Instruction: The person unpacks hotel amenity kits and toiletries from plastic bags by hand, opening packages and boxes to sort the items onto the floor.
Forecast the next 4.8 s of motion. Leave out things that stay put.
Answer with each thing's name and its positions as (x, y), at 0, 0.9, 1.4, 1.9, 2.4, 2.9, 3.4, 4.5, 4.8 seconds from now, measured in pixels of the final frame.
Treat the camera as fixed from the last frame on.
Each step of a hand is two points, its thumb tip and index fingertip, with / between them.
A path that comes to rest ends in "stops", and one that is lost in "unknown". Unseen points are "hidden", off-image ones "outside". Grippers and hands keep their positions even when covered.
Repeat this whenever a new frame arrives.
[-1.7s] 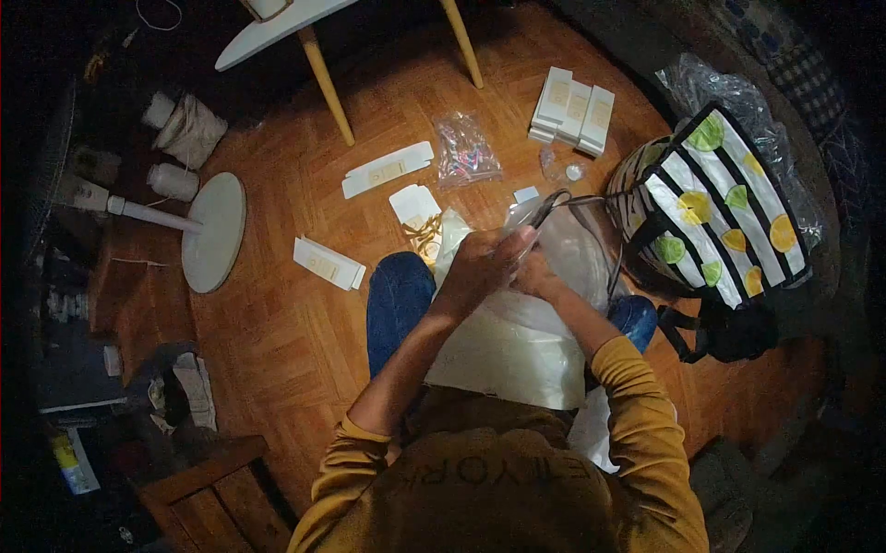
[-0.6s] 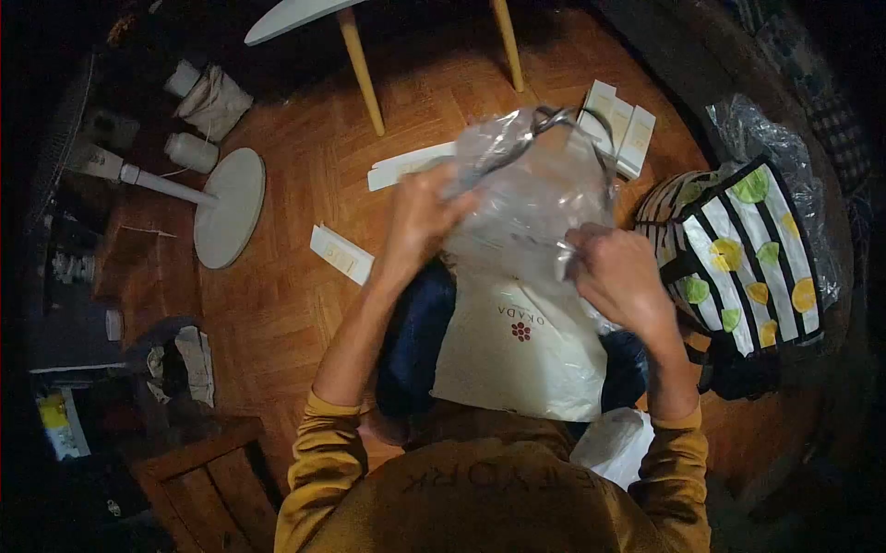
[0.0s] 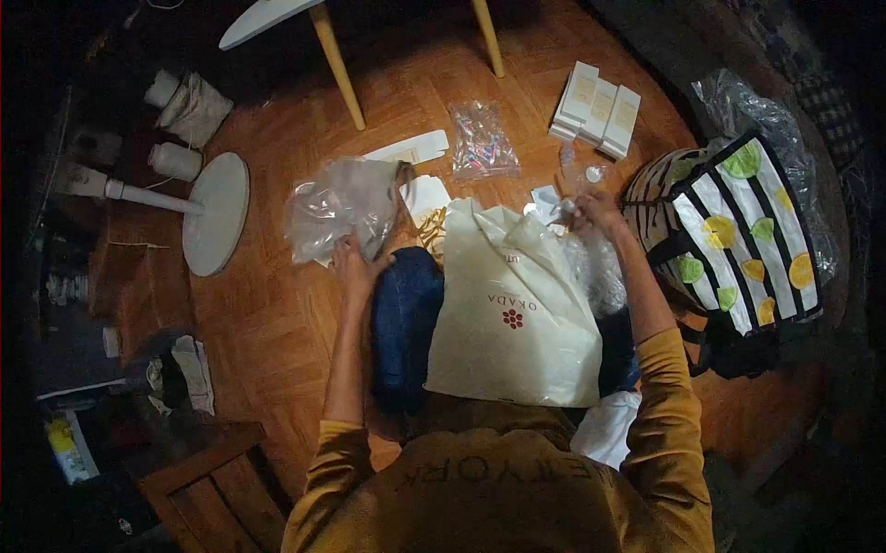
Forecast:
cream Okada utility bag: (512, 307) (530, 224) (517, 234) (514, 231) (318, 232) (319, 290) (321, 353) (309, 367) (309, 367)
bunch of gold ribbons: (432, 228) hidden hidden hidden (552, 284) (548, 272) (622, 239) (588, 202) (579, 154)
crinkled clear plastic package: (595, 265) (575, 273) stops
left hand: (384, 250)/(353, 229) (474, 329)/(488, 280) (453, 280)/(467, 257) (434, 274)/(434, 263) (251, 295)/(229, 270) (284, 342)/(274, 328) (280, 408)/(273, 402) (486, 209)/(488, 194) (561, 143)/(557, 84)
right hand: (579, 198)/(574, 197) (612, 246)/(609, 241) (507, 308)/(515, 299) (490, 317)/(500, 299) (557, 307)/(573, 288) (561, 294)/(571, 273) (660, 218)/(640, 215) (607, 173)/(602, 177) (543, 145)/(548, 139)

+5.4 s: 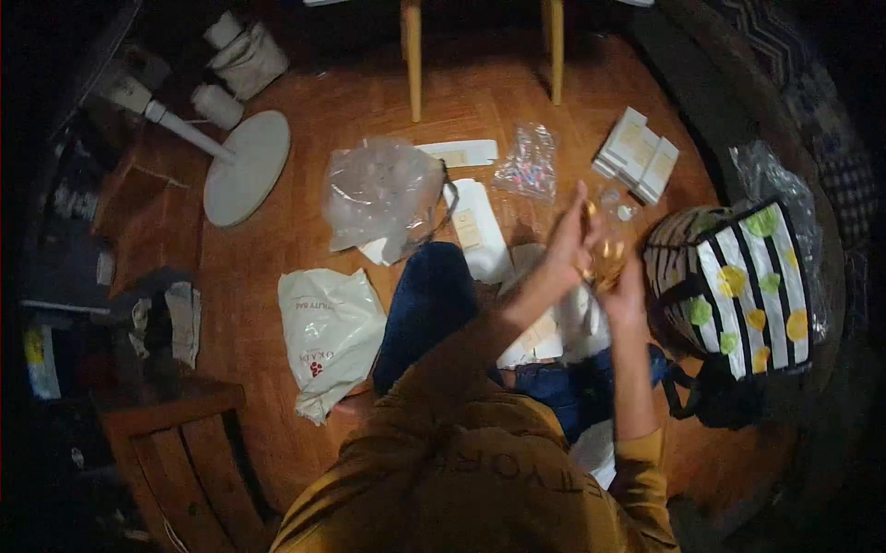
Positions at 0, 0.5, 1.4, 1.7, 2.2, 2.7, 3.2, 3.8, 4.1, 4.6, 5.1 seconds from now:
clear plastic bag with black handles: (385, 194) (385, 194) (316, 262) (281, 281) (260, 301) (313, 234) (330, 213) (336, 223) stops
bunch of gold ribbons: (602, 256) (570, 286) (360, 251) (306, 243) hidden hidden hidden hidden hidden hidden hidden
small flattened white carton: (375, 250) (375, 250) (375, 250) (375, 250) (352, 219) (351, 248) (332, 216) hidden hidden hidden hidden
bunch of flattened white cartons: hidden hidden hidden hidden hidden hidden hidden hidden (611, 302) (628, 293) (573, 241)
left hand: (577, 187)/(593, 217) (505, 221)/(489, 193) (248, 259)/(247, 258) (196, 312)/(197, 305) (185, 315)/(198, 296) (247, 230)/(256, 222) (244, 180)/(247, 169) (465, 234)/(456, 202) (556, 299)/(558, 268) (614, 294)/(621, 287) (568, 248)/(571, 236)
right hand: (630, 235)/(606, 228) (576, 290)/(570, 277) (347, 240)/(350, 231) (458, 231)/(486, 212) (366, 241)/(379, 224) (385, 252)/(382, 244) (356, 241)/(345, 218) (615, 356)/(624, 348) (623, 308)/(633, 299) (657, 279)/(663, 271) (602, 312)/(606, 302)

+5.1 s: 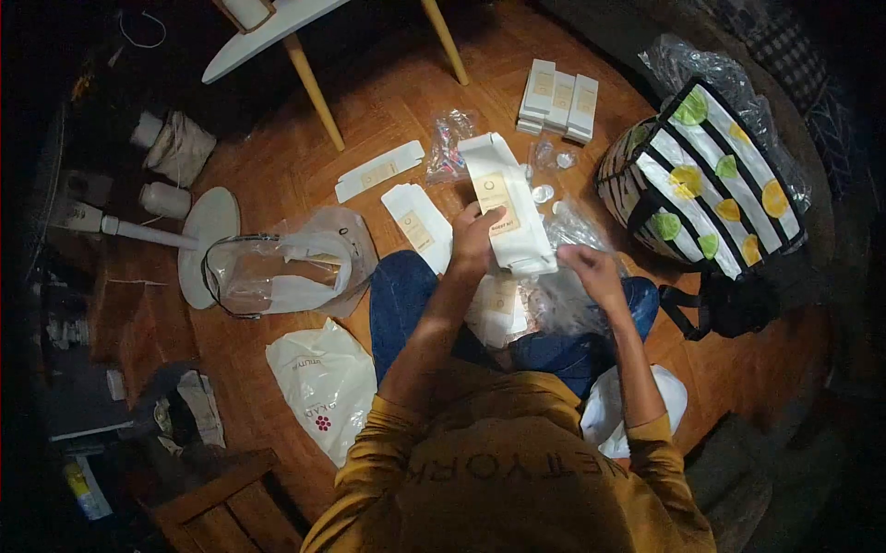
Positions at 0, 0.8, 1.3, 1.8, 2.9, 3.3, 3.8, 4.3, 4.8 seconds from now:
clear plastic bag with black handles: (293, 265) (293, 265) (293, 265) (293, 265) (293, 265) (277, 281) (284, 271) (290, 316) (289, 303)
bunch of flattened white cartons: (505, 203) (425, 223) (415, 213) (432, 212) (422, 231) (186, 220) (173, 260) (317, 306) hidden
thin clear plastic sleeve: (533, 304) (533, 304) (533, 304) (526, 225) (496, 207) (485, 202) stops
left hand: (501, 212)/(503, 200) (408, 209)/(436, 197) (403, 202)/(419, 188) (387, 194)/(424, 186) (416, 212)/(412, 200) (241, 286)/(234, 285) (226, 277)/(238, 265) (226, 364)/(230, 356) (237, 328)/(202, 337)
right hand: (560, 261)/(563, 250) (492, 261)/(493, 252) (485, 242)/(485, 238) (546, 203)/(562, 193) (450, 236)/(443, 222) (242, 241)/(242, 214) (226, 251)/(210, 232) (312, 310)/(301, 299) (542, 294)/(545, 281)

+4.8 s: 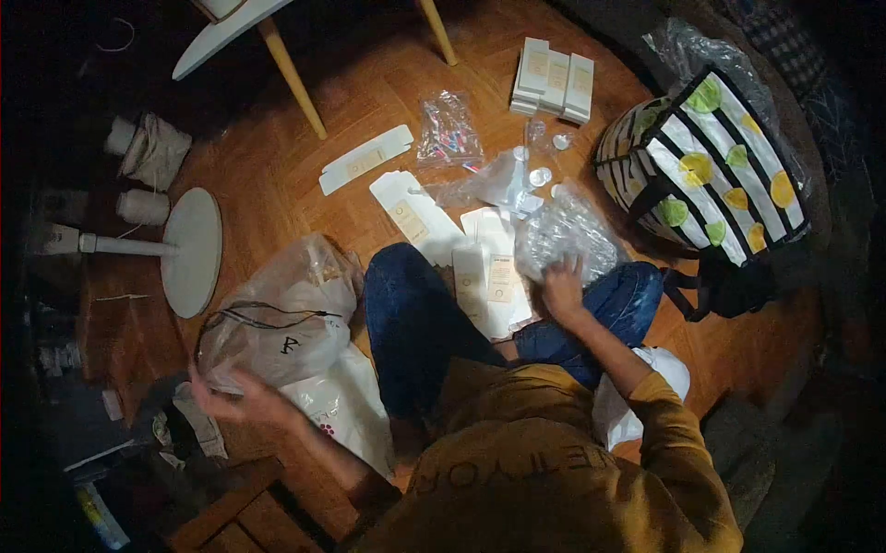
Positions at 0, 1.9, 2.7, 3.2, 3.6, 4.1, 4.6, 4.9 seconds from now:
clear plastic bag with black handles: (281, 318) (287, 301) (283, 307) stops
white plastic laundry bag: (640, 394) (640, 394) (640, 394) (654, 383) (654, 362) (653, 363) (673, 359) (658, 334)
left hand: (227, 353)/(191, 367) (227, 348)/(199, 356) (391, 230)/(367, 209) (658, 377)/(669, 342) (687, 339)/(698, 292) (670, 317)/(673, 305) (703, 410)/(729, 364) (722, 427)/(756, 380)
right hand: (547, 283)/(549, 269) (385, 290)/(372, 276) (640, 323)/(658, 288) (701, 346)/(696, 342) (739, 361)/(733, 351) (698, 405)/(704, 391) (660, 374)/(665, 355) (693, 356)/(699, 334)

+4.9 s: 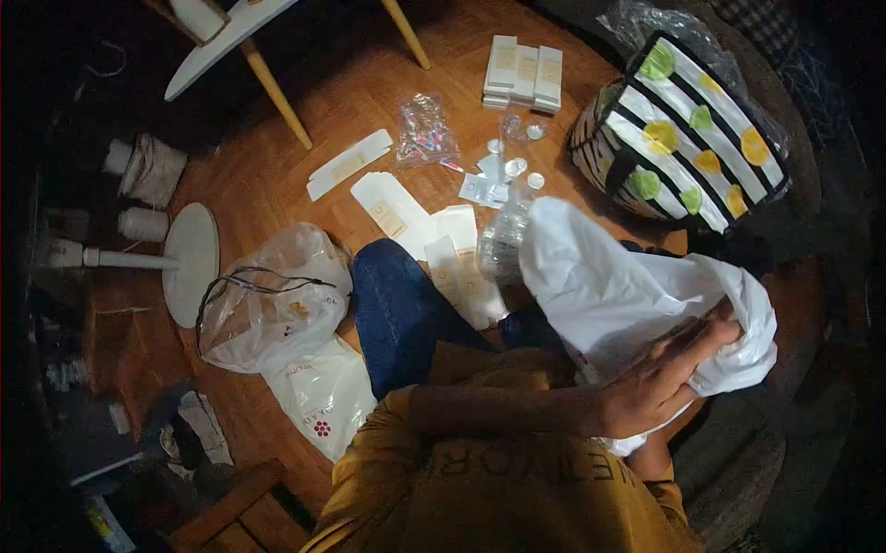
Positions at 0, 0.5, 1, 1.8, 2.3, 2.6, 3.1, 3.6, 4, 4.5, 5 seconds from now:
white plastic laundry bag: (640, 307) (612, 322) (569, 291) (424, 254) (449, 235) (476, 243) (456, 209) (443, 116) (507, 128) (693, 222) (660, 291)
bunch of white toiletry packets: hidden hidden hidden (537, 253) (483, 206) (506, 249) stops
left hand: (704, 386)/(734, 329) (690, 437)/(730, 383) (485, 272)/(482, 270) (312, 285)/(322, 277) (402, 221)/(390, 218) (454, 206)/(447, 196) (347, 194)/(342, 168) (178, 98)/(181, 76) (596, 94)/outside (647, 264)/(644, 225) (462, 252)/(450, 233)

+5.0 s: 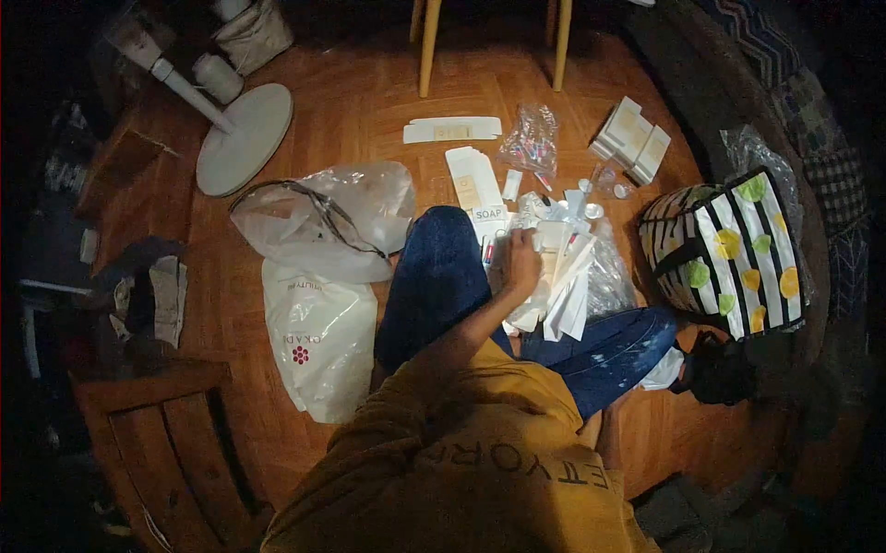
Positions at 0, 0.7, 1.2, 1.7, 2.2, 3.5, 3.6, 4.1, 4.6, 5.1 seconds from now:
small dark brown case: (518, 242) (557, 249) hidden hidden hidden hidden hidden hidden hidden hidden
translucent plastic wrapper: (526, 312) (526, 312) (531, 304) (527, 297) (579, 252) hidden hidden hidden hidden hidden
slim clear-wrapped toiletry: hidden hidden hidden hidden hidden (511, 220) (533, 226) (502, 230) (566, 225) (589, 185)
left hand: (536, 255)/(534, 233) (559, 269)/(543, 243) (544, 295)/(537, 261) (525, 263)/(532, 263) (551, 252)/(560, 249) (322, 233)/(322, 231) (336, 247)/(339, 244) (495, 242)/(494, 238) (493, 258)/(491, 251) (540, 219)/(534, 214)
right hand: (616, 380)/(618, 380) (638, 332)/(641, 324) (634, 273)/(644, 264) (536, 263)/(532, 263) (610, 231)/(599, 224) (528, 240)/(528, 238) (539, 242)/(537, 235) (510, 251)/(517, 252) (579, 243)/(579, 244) (608, 189)/(607, 181)

